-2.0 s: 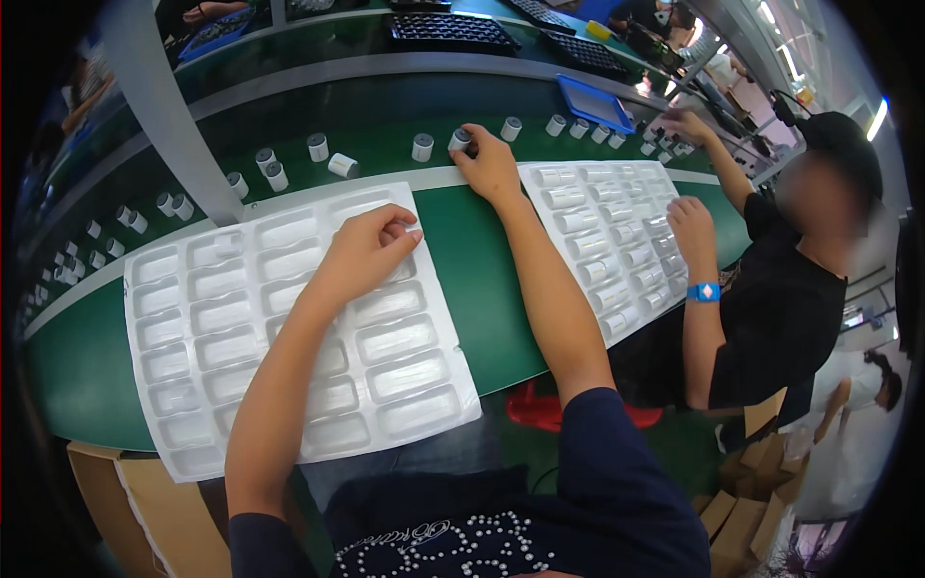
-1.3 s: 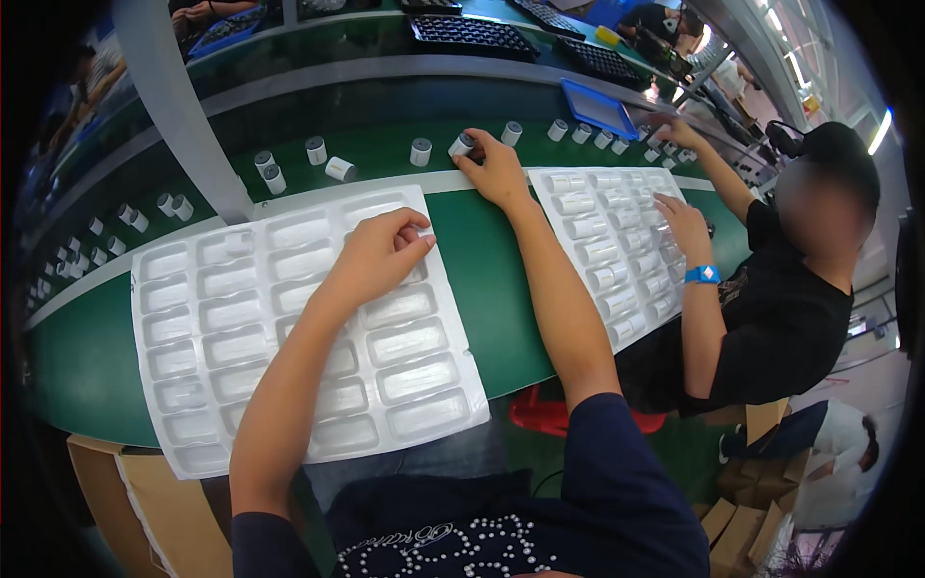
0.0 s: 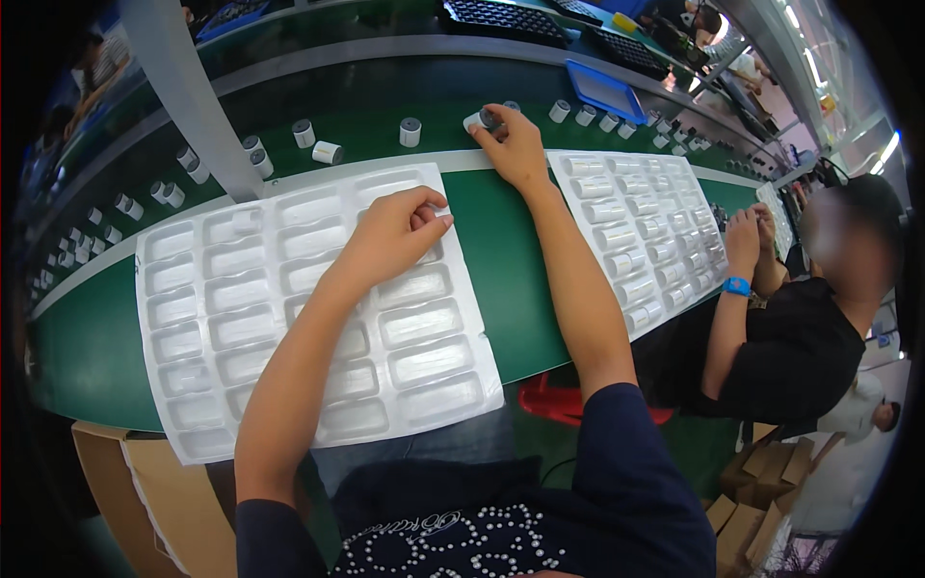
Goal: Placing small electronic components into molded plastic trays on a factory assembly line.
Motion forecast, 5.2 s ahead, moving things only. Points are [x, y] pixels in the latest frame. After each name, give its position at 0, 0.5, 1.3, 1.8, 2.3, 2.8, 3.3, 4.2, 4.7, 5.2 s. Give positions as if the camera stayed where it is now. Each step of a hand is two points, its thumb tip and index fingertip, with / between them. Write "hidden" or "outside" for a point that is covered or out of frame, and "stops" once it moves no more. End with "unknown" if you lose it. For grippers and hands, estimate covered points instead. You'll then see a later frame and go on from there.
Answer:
empty white molded tray: [311, 314] [311, 314] [311, 314] [311, 314] [311, 314] [311, 314] [311, 314] [301, 295] [306, 302] [318, 302]
white cylindrical housing: [512, 108] hidden hidden hidden hidden hidden [496, 114] [485, 106] [456, 113] [456, 113]
white cylindrical housing: hidden hidden hidden hidden hidden hidden hidden hidden [505, 92] [501, 130]
white cylindrical housing: [439, 214] [440, 213] [443, 210] [446, 211] [443, 211] [444, 210] [442, 210] [319, 148] [316, 154] hidden
left hand: [446, 222]/[442, 212] [446, 221]/[441, 211] [453, 221]/[446, 213] [453, 222]/[446, 214] [452, 222]/[446, 213] [452, 220]/[445, 211] [452, 223]/[446, 212] [324, 157]/[309, 133] [318, 153]/[314, 136] [292, 141]/[294, 126]
right hand: [475, 131]/[488, 109] [479, 129]/[497, 111] [484, 128]/[496, 110] [476, 131]/[490, 115] [495, 131]/[507, 118] [493, 120]/[507, 104] [489, 127]/[499, 114] [487, 127]/[495, 113] [498, 110]/[515, 91] [499, 135]/[511, 120]

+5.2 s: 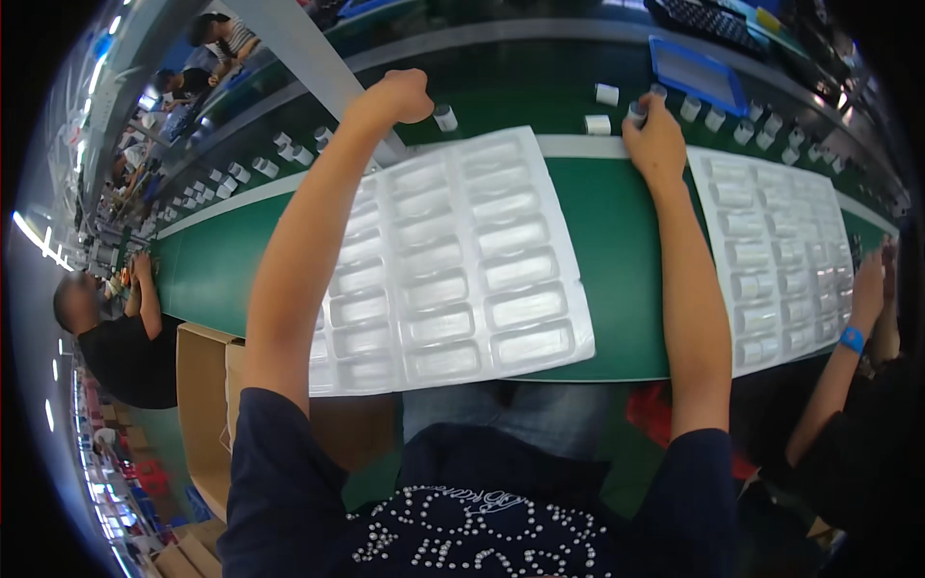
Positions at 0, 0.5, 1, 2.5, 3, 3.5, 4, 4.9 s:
empty white molded tray: [426, 267] [426, 267] [426, 267] [414, 268] [393, 272] stops
white cylindrical housing: [637, 111] [629, 106] [479, 119] stops
white cylindrical housing: [299, 309] [299, 309] [299, 309] [299, 309] [298, 327] [298, 355] [305, 407] [344, 423]
small dark electronic insert: hidden hidden hidden hidden [386, 243] [384, 249] [402, 377] [441, 399]
left hand: [417, 109]/[419, 94] [417, 92]/[411, 85] [417, 91]/[418, 83] [526, 269]/[529, 212] [301, 308]/[290, 293] [309, 337]/[320, 308] [375, 380]/[385, 340] [446, 410]/[449, 365]
right hand: [632, 116]/[644, 101] [601, 92]/[621, 81] [593, 11]/[601, 9] outside [383, 220]/[374, 235] [385, 256]/[378, 222] [397, 397]/[393, 351] [447, 411]/[432, 392]

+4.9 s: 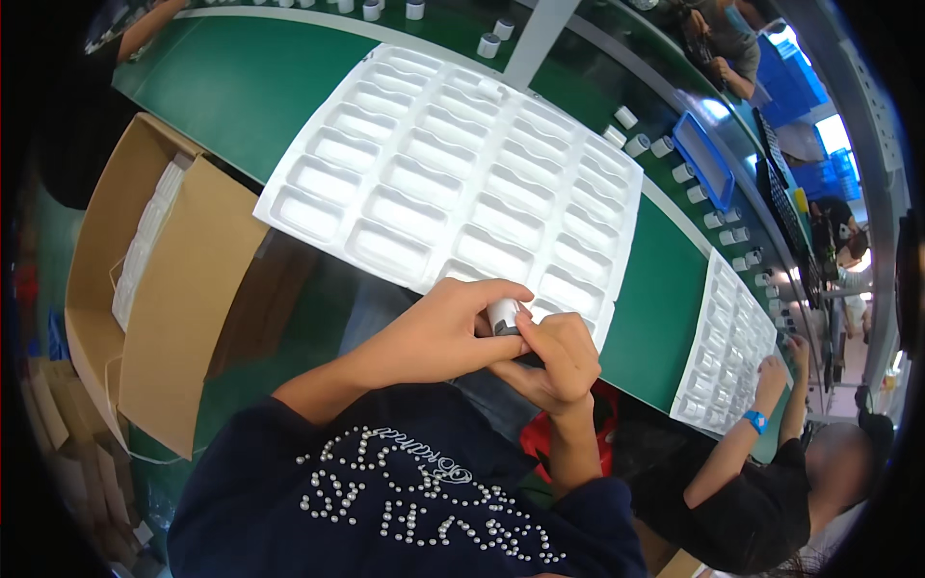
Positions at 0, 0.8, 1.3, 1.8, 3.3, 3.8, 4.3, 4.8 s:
white cylindrical housing: [503, 314] [680, 159] [677, 126] stops
white cylindrical housing: [490, 88] [481, 92] [570, 150] [566, 149] [608, 140] [616, 141] [622, 145] [616, 149]
small dark electronic insert: [507, 329] [657, 159] hidden hidden hidden hidden hidden hidden
small dark electronic insert: hidden hidden hidden hidden [613, 161] [631, 155] [625, 157] [613, 157]
left hand: [510, 343]/[524, 300] [481, 96]/[477, 80] [564, 180]/[575, 161] [556, 175]/[566, 156] [599, 127]/[607, 126] [610, 136]/[618, 138] [609, 138]/[615, 146] [612, 162]/[610, 162]
right hand: [496, 345]/[521, 319] [653, 168]/[668, 160] [752, 227]/[757, 238] [738, 199]/[747, 201] [612, 167]/[623, 150] [629, 173]/[657, 148] [618, 171]/[640, 153] [615, 177]/[633, 154]

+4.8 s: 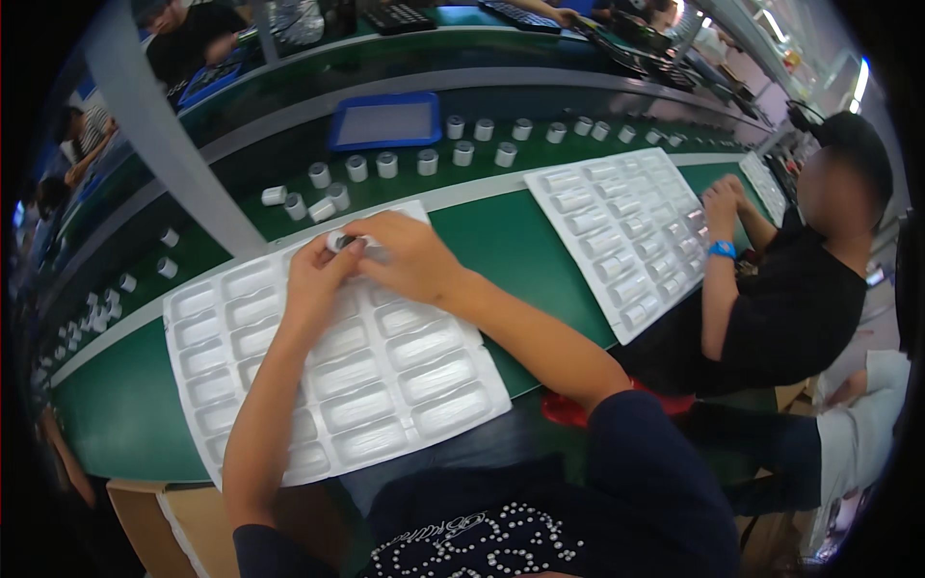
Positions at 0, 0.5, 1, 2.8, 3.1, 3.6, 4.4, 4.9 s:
white molded tray filled with components: [206, 561] [206, 561] [206, 561] [206, 561] [206, 561] [206, 561] [206, 561] [215, 545]
white cylindrical housing: [338, 241] [433, 170] [532, 155] hidden hidden hidden hidden hidden
left hand: [353, 244]/[359, 238] [367, 248]/[368, 239] [418, 291]/[409, 265] [399, 148]/[444, 151] [582, 409]/[584, 383] [428, 317]/[432, 303] outside/[266, 573] outside
right hand: [363, 258]/[353, 228] [448, 173]/[447, 145] [526, 153]/[533, 137] unknown

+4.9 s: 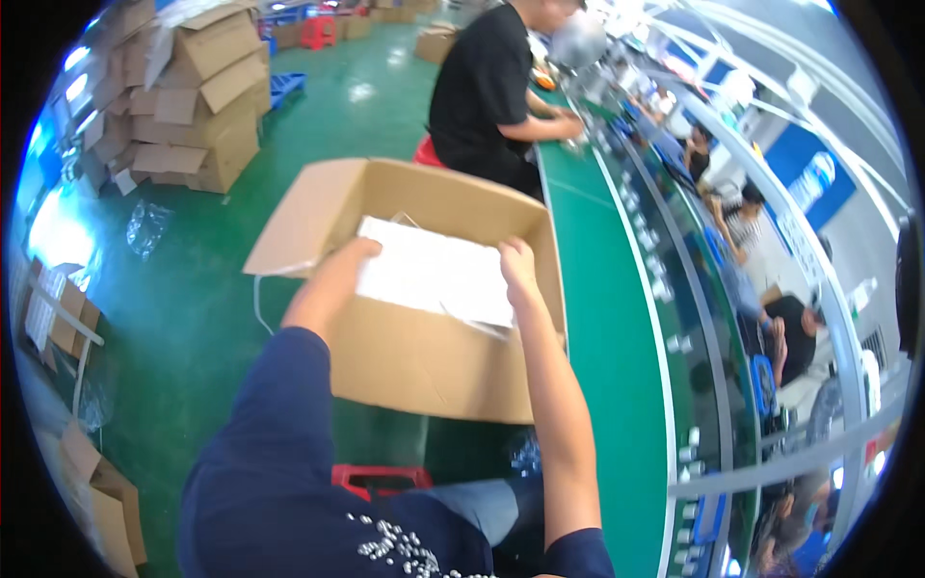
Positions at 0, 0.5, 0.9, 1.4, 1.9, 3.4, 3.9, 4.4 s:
white molded tray filled with components: [434, 275] [424, 278] [426, 277] [439, 259] [521, 226] hidden [599, 515] [599, 515]
white molded tray cover: [434, 270] [423, 273] [424, 273] [436, 252] [541, 194] [757, 573] hidden hidden
left hand: [344, 284]/[343, 276] [361, 253]/[361, 257] [361, 236]/[362, 236] [373, 195]/[365, 188] [456, 91]/[451, 99] [755, 409]/[776, 358] unknown
right hand: [503, 243]/[504, 239] [500, 286]/[505, 298] [488, 286]/[496, 296] [514, 253]/[516, 256] [685, 236]/[674, 234] unknown

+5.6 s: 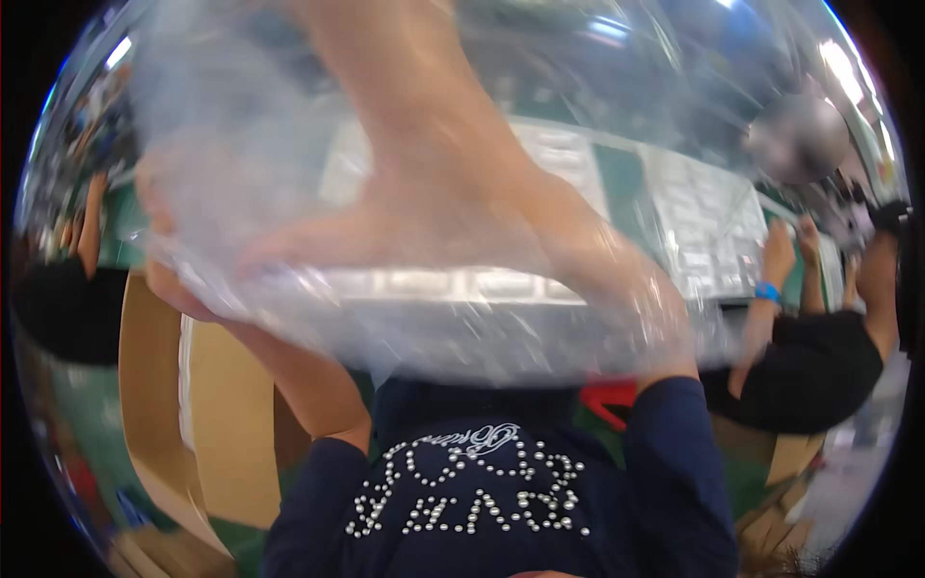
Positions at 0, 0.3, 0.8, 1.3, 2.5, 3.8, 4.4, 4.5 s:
clear plastic film: [419, 217] [418, 360] [385, 302] hidden hidden hidden hidden hidden
white cylindrical housing: hidden hidden hidden hidden hidden [456, 118] [426, 144] [408, 155]
small dark electronic insert: hidden hidden hidden hidden hidden [531, 70] [485, 107] [488, 125]
left hand: [178, 201]/[147, 170] [394, 368]/[355, 314] [373, 317]/[363, 290] [486, 175]/[484, 171] [437, 355]/[448, 322] [442, 117]/[454, 107] [400, 150]/[426, 132] [388, 155]/[411, 141]
right hand: [382, 106]/[384, 41] [383, 364]/[364, 349] [385, 284]/[382, 272] [474, 410]/[437, 388] [581, 73]/[572, 64] [545, 60]/[526, 55] [492, 145]/[478, 112] [487, 152]/[489, 133]

